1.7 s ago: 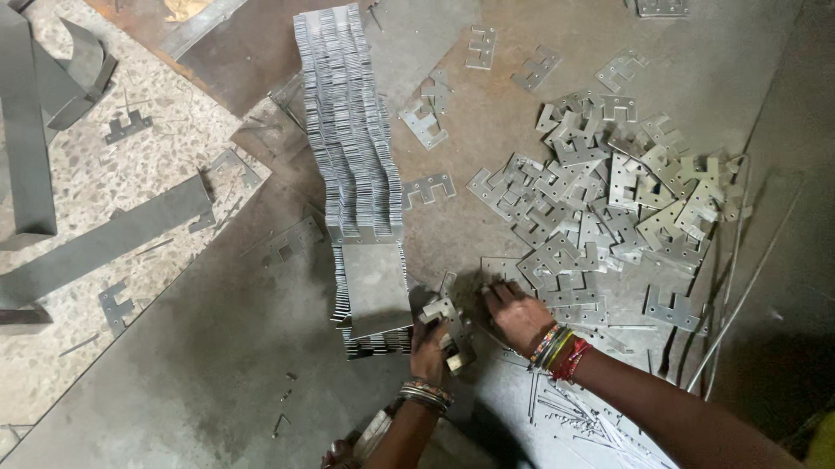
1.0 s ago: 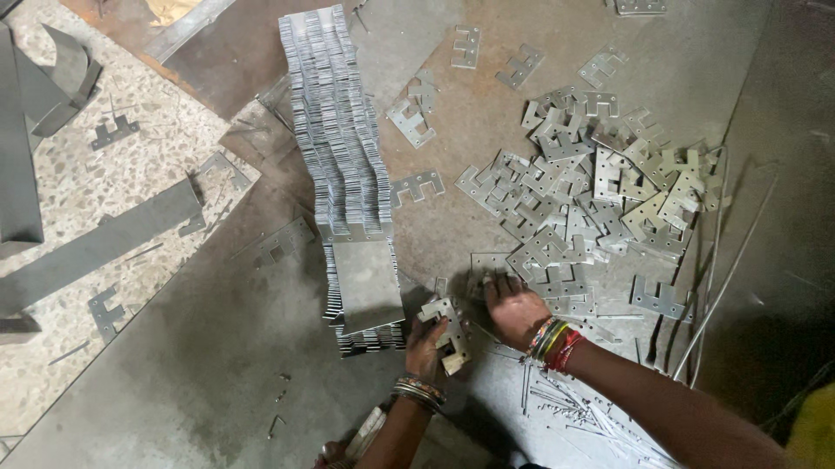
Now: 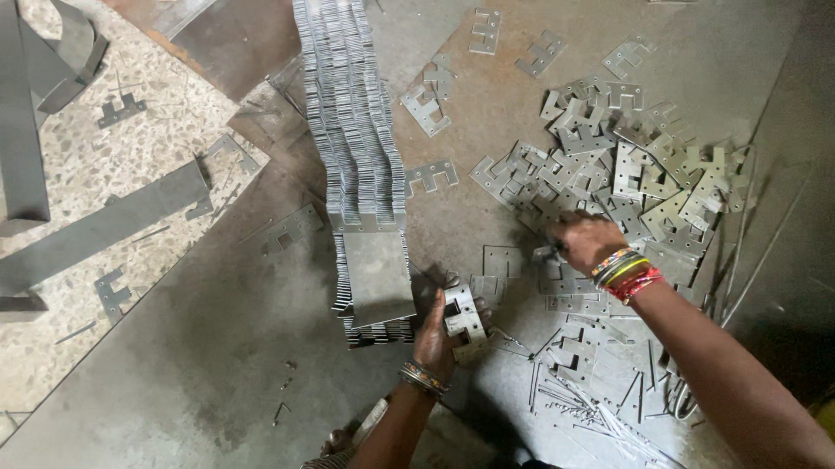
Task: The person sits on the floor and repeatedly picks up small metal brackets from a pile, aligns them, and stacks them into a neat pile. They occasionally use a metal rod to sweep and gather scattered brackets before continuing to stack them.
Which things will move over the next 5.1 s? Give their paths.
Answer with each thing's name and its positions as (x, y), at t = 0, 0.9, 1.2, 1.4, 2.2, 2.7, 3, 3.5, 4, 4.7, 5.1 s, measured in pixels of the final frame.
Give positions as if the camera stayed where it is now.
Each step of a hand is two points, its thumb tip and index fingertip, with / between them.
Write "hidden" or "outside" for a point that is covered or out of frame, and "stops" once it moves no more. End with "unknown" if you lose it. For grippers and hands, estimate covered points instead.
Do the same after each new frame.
small stack of metal brackets: (463, 322) (446, 318) (449, 300) (446, 299) (478, 302) (489, 290) (485, 288) (476, 284) (474, 286) (469, 281) (471, 277)
E-shaped metal bracket: (504, 263) (504, 263) (492, 269) (486, 273) hidden hidden hidden hidden hidden hidden hidden
E-shaped metal bracket: (553, 240) (446, 314) hidden hidden hidden hidden hidden hidden hidden hidden hidden
E-shaped metal bracket: hidden hidden hidden hidden (566, 233) (523, 266) (485, 286) hidden hidden hidden hidden
left hand: (436, 291)/(467, 290) (411, 290)/(450, 291) (412, 284)/(440, 280) (415, 278)/(448, 277) (445, 262)/(480, 256) (458, 258)/(486, 250) (450, 255)/(489, 256) (441, 252)/(482, 254) (434, 255)/(473, 250) (426, 256)/(470, 253) (429, 250)/(476, 250)
right hand: (565, 251)/(549, 234) (517, 279)/(506, 249) (500, 293)/(489, 265) (488, 302)/(475, 267) (590, 252)/(574, 225) (550, 273)/(539, 259) (557, 239)/(542, 218) (534, 238)/(527, 211) (540, 183)/(536, 151) (520, 198)/(542, 179) (518, 243)/(541, 212)

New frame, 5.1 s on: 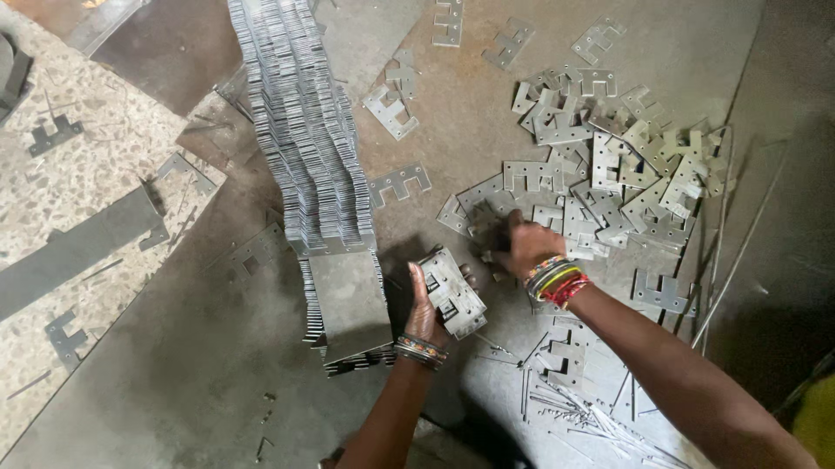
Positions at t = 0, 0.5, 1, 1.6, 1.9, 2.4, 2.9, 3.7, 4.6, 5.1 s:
small stack of metal brackets: (451, 293) (453, 299) (450, 291) (449, 293) (454, 300) (446, 299) (438, 294) (449, 302) (458, 301) (478, 312)
E-shaped metal bracket: (458, 218) (458, 218) (458, 218) (458, 218) (458, 218) (458, 218) (462, 226) (432, 272) hidden hidden
E-shaped metal bracket: (488, 202) (488, 202) (490, 235) (447, 290) hidden hidden hidden hidden hidden hidden
E-shaped metal bracket: hidden hidden hidden (483, 218) (458, 248) (438, 289) hidden hidden hidden hidden
left hand: (406, 268)/(455, 264) (397, 265)/(450, 264) (405, 269)/(450, 261) (404, 270)/(450, 266) (400, 268)/(448, 261) (385, 270)/(442, 265) (394, 273)/(442, 264) (400, 271)/(445, 263) (416, 284)/(458, 271) (432, 277)/(482, 275)
right hand: (497, 254)/(519, 220) (510, 256)/(507, 220) (516, 218)/(507, 195) (502, 225)/(498, 206) (481, 260)/(468, 248) (480, 284)/(462, 260) (495, 228)/(496, 208) (486, 254)/(471, 227) (519, 241)/(529, 216) (565, 256)/(578, 230)

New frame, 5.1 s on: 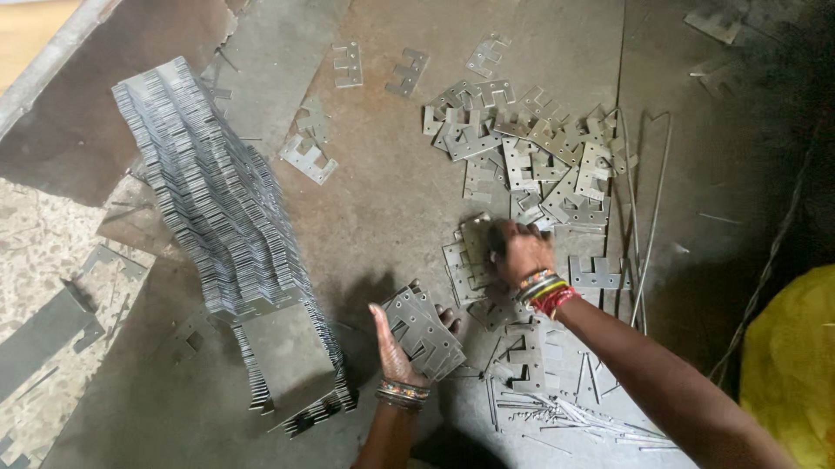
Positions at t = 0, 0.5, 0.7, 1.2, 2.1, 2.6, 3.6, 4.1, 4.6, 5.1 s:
small stack of metal brackets: (421, 334) (425, 331) (413, 326) (416, 324) (403, 322) (402, 320) (426, 321) stops
E-shaped metal bracket: (480, 244) (428, 300) (408, 317) hidden hidden hidden hidden hidden hidden hidden
E-shaped metal bracket: (462, 272) (462, 275) (462, 276) (434, 297) (394, 322) hidden hidden hidden hidden hidden
E-shaped metal bracket: hidden hidden hidden hidden hidden hidden hidden hidden (470, 305) (444, 332)
left hand: (368, 309)/(419, 296) (377, 303)/(421, 294) (399, 304)/(421, 296) (389, 308)/(414, 295) (361, 309)/(406, 290) (355, 314)/(396, 289) (386, 306)/(430, 290) (396, 302)/(431, 296) (413, 307)/(438, 294) (414, 311)/(428, 302)
right hand: (501, 256)/(507, 229) (473, 293)/(471, 266) (472, 263)/(491, 230) (479, 261)/(485, 248) (457, 276)/(477, 232) (437, 289)/(444, 256) (507, 265)/(520, 236) (508, 264)/(515, 242) (542, 263)/(547, 259) (474, 294)/(479, 260)

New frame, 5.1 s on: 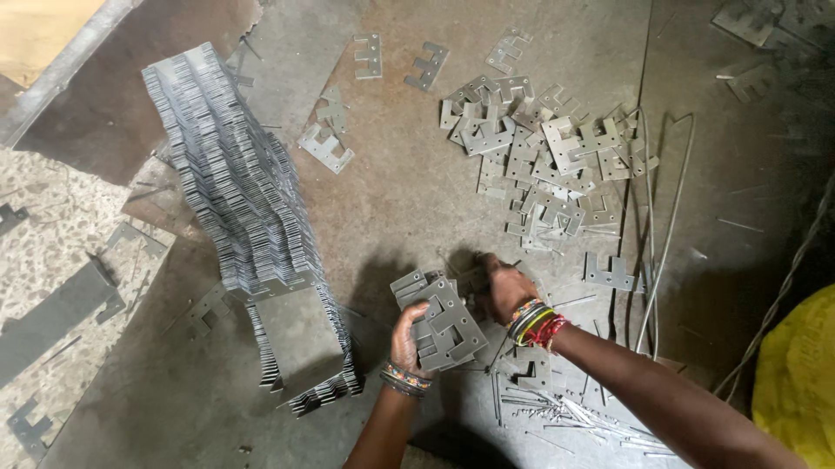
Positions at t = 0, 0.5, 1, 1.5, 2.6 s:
small stack of metal brackets: (437, 320) (419, 328) (417, 324) (420, 315) (423, 314)
E-shaped metal bracket: (450, 328) (418, 331) hidden hidden hidden
E-shaped metal bracket: hidden hidden (557, 154) (517, 213) (480, 240)
left hand: (421, 306)/(436, 298) (386, 309)/(426, 295) (405, 308)/(434, 296) (413, 303)/(435, 290) (414, 304)/(429, 291)
right hand: (481, 293)/(488, 259) (486, 271)/(484, 251) (551, 173)/(572, 153) (529, 233)/(527, 213) (512, 252)/(499, 232)

